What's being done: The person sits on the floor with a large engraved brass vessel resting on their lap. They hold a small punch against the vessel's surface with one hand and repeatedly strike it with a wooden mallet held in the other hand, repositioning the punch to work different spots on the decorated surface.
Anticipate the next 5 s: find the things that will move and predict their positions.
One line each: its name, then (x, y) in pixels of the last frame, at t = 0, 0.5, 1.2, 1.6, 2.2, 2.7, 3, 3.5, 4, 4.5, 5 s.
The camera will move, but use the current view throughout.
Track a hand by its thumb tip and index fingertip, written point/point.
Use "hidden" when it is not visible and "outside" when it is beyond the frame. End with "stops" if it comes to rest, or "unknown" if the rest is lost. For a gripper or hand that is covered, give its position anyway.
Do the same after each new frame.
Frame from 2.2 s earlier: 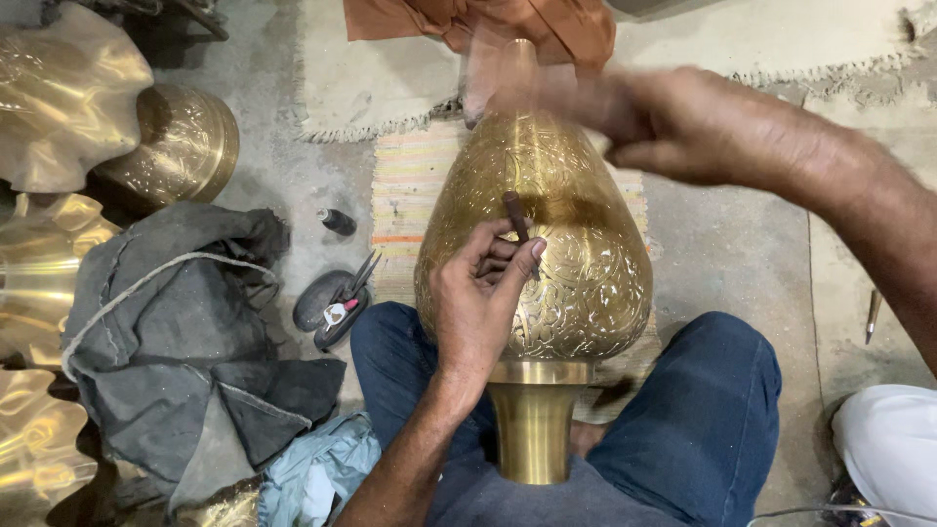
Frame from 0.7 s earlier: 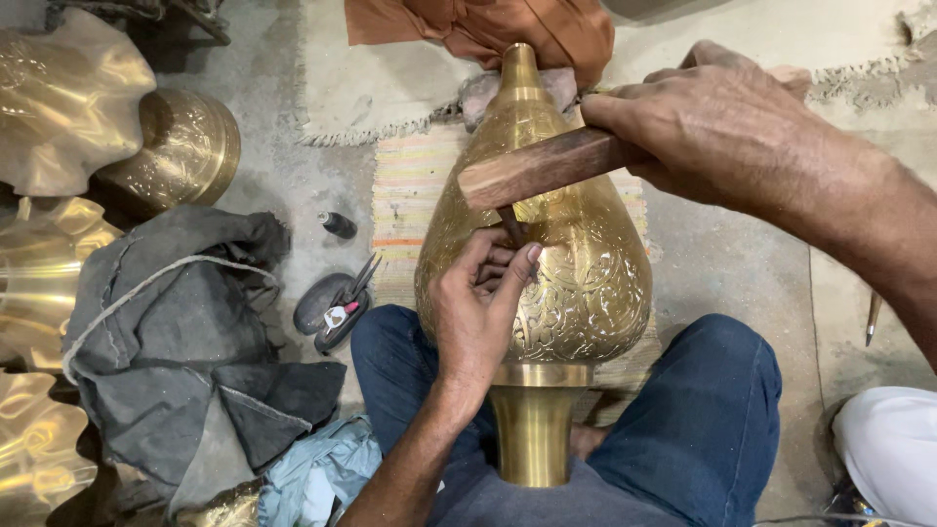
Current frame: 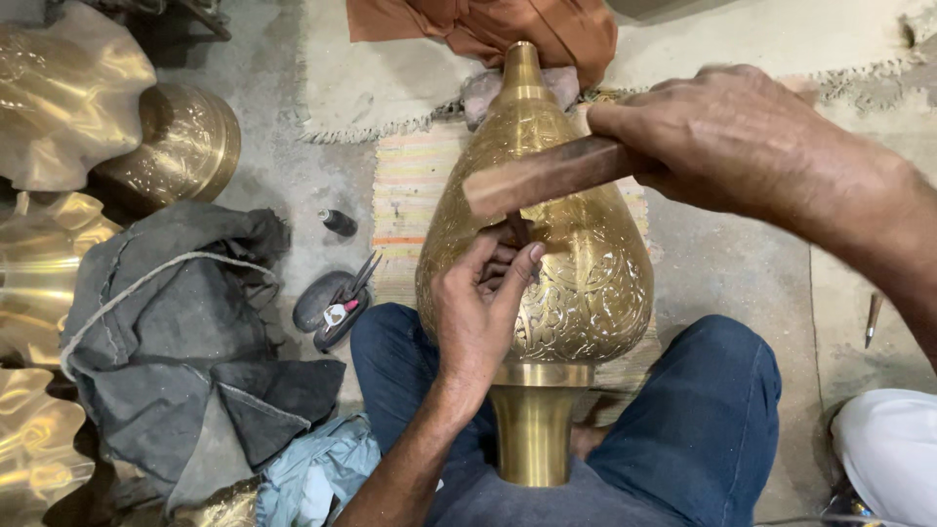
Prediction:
wooden mallet stick: (586, 162) (587, 164) (591, 167) (596, 110) (597, 117) (602, 99) (604, 139) (624, 168) (618, 173) (625, 179) (628, 151)
left hand: (537, 253)/(524, 247) (537, 256)/(525, 247) (540, 256)/(523, 250) (537, 256)/(526, 240) (538, 261)/(530, 248) (537, 265)/(527, 248) (540, 261)/(528, 237) (545, 261)/(532, 242) (546, 263)/(529, 235) (547, 263)/(535, 236) (549, 263)/(538, 231)
right hand: (631, 156)/(634, 140) (632, 161)/(622, 141) (632, 161)/(633, 143) (633, 160)/(632, 119) (637, 157)/(631, 116) (627, 143)/(631, 91) (646, 149)/(647, 106) (692, 182)/(696, 155) (668, 185)/(667, 148) (671, 199)/(674, 163) (662, 194)/(669, 153)

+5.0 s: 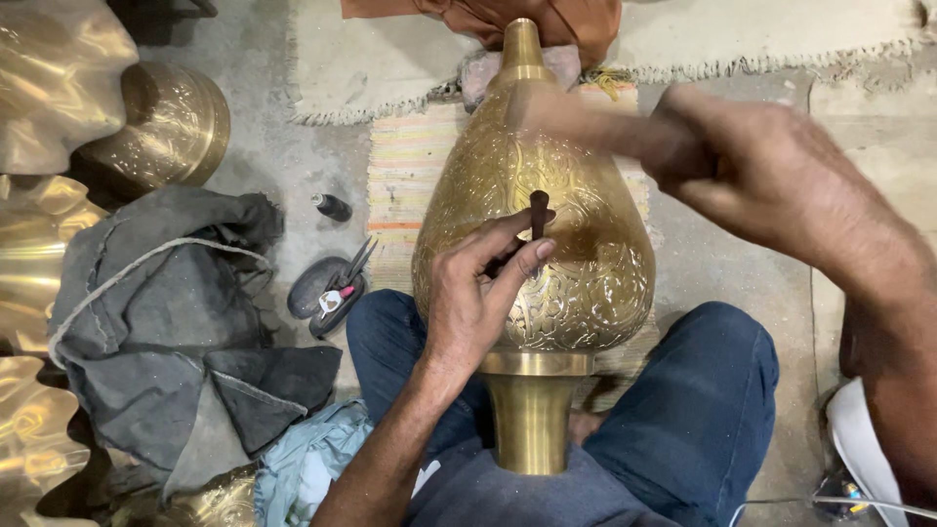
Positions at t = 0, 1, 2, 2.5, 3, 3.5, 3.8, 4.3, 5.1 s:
wooden mallet stick: (630, 135) (652, 198) (619, 118) (617, 141) (608, 112) (610, 145) (626, 157) (675, 87) (635, 185)
small dark metal punch: (537, 224) (519, 215) (518, 219) (522, 223) (519, 221) (522, 222) (522, 223) (526, 226) (528, 233)
left hand: (547, 250)/(536, 217) (535, 244)/(525, 211) (530, 244)/(516, 214) (533, 251)/(515, 219) (529, 249)/(517, 219) (532, 250)/(519, 217) (533, 250)/(519, 221) stops
right hand: (665, 179)/(672, 137) (675, 213)/(669, 184) (645, 149)/(643, 117) (663, 160)/(656, 131) (642, 136)/(653, 107) (671, 156)/(675, 127) (660, 174)/(668, 140) (652, 159)/(666, 111) (668, 191)/(685, 164)

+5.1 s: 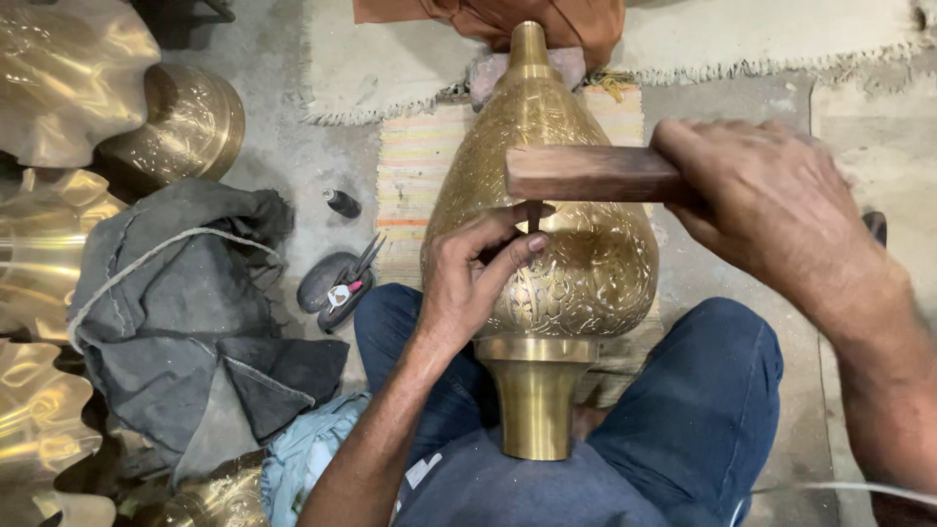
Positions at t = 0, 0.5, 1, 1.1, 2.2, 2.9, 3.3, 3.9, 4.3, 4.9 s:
wooden mallet stick: (637, 174) (660, 192) (654, 184) (643, 193) (736, 148) (673, 194) (716, 148) (663, 199) (717, 142) (667, 195)
small dark metal punch: (533, 222) (449, 197) (518, 208) (538, 215) (556, 216) stops
left hand: (538, 245)/(528, 215) (468, 211)/(461, 186) (535, 232)/(528, 203) (543, 238)/(541, 205) (551, 246)/(555, 211) stops
right hand: (669, 181)/(685, 153) (685, 221)/(696, 207) (676, 216)/(681, 188) (665, 215)/(658, 181) (686, 209)/(719, 198) (690, 227)/(704, 198) (679, 210)/(698, 182) (687, 228)/(698, 191) (673, 207)/(692, 164) (695, 234)/(704, 190)

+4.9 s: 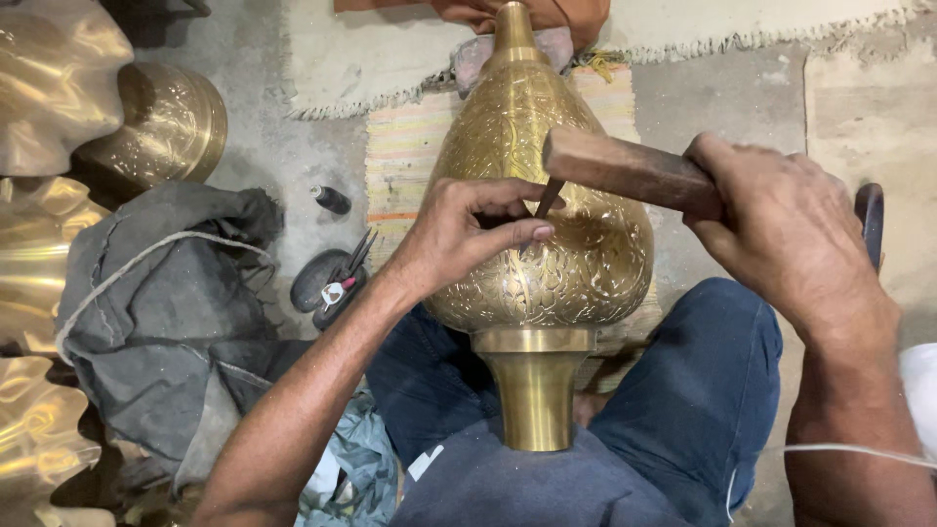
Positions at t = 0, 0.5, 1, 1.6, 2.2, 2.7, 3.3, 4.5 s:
wooden mallet stick: (662, 177) (664, 166) (698, 140) (784, 117) (663, 179) (668, 174) (687, 170) (633, 129)
small dark metal punch: (545, 205) (546, 203) (546, 202) (549, 204) (553, 206) (555, 208) (549, 205) (524, 178)
left hand: (543, 234)/(547, 202) (541, 231)/(542, 203) (543, 230)/(545, 191) (547, 228)/(549, 196) (547, 230)/(556, 197) (545, 234)/(557, 202) (547, 227)/(549, 194) (536, 205)/(528, 179)
right hand: (692, 216)/(699, 171) (694, 199)/(708, 163) (684, 198)/(683, 154) (710, 144)/(718, 152) (695, 213)/(701, 185) (701, 200)/(717, 172) (728, 214)/(738, 181) (661, 149)/(662, 124)

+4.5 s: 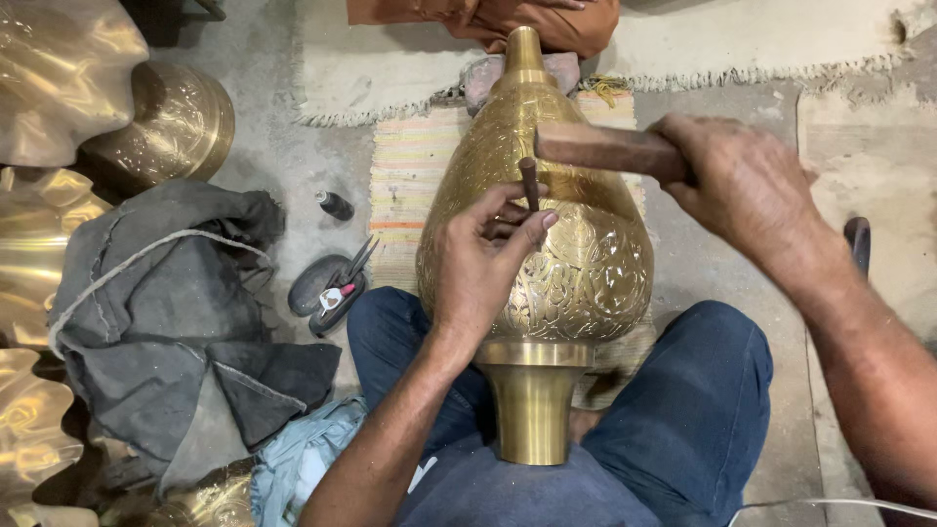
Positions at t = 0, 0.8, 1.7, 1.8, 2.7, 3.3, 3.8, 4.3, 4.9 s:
wooden mallet stick: (637, 152) (681, 84) (646, 148) (665, 115) (652, 127) (646, 153) (647, 147) (638, 139) (667, 92)
small dark metal punch: (531, 193) (552, 188) (555, 189) (556, 191) (553, 190) (555, 191) (552, 188) stops
left hand: (542, 220)/(535, 195) (562, 219)/(555, 193) stops
right hand: (663, 173)/(665, 149) (653, 147)/(699, 131) (681, 179)/(690, 151) (663, 162)/(690, 144) (656, 178)/(666, 152) (676, 187)/(683, 161) (682, 179)/(689, 152) (663, 179)/(668, 149) (655, 163)/(668, 133)

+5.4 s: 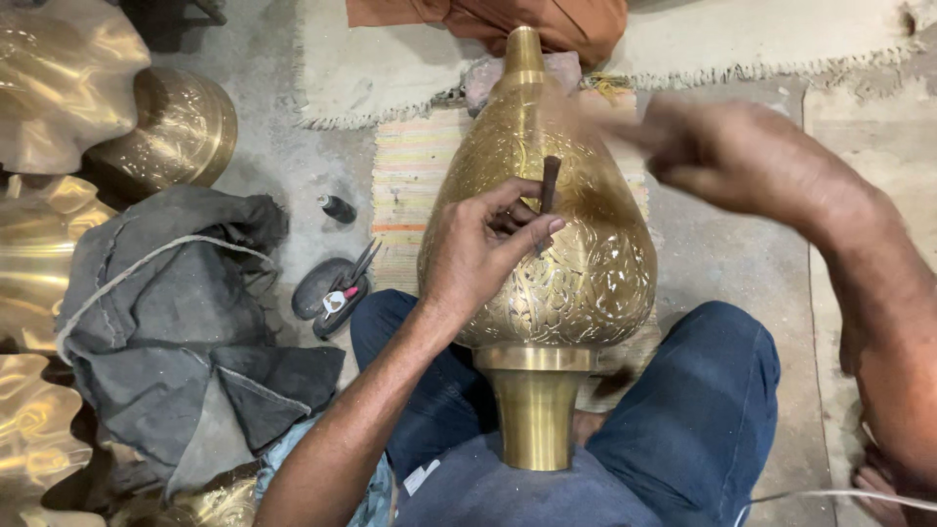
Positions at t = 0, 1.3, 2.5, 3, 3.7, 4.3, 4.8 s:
wooden mallet stick: (630, 129) (663, 95) (652, 92) (625, 142) (626, 134) (631, 138) (632, 122)
right hand: (650, 173)/(655, 149) (668, 148)/(698, 123) (658, 164)/(668, 119) (667, 173)/(672, 150) (655, 172)/(655, 150) (664, 164)/(659, 124) (671, 157)/(671, 121)

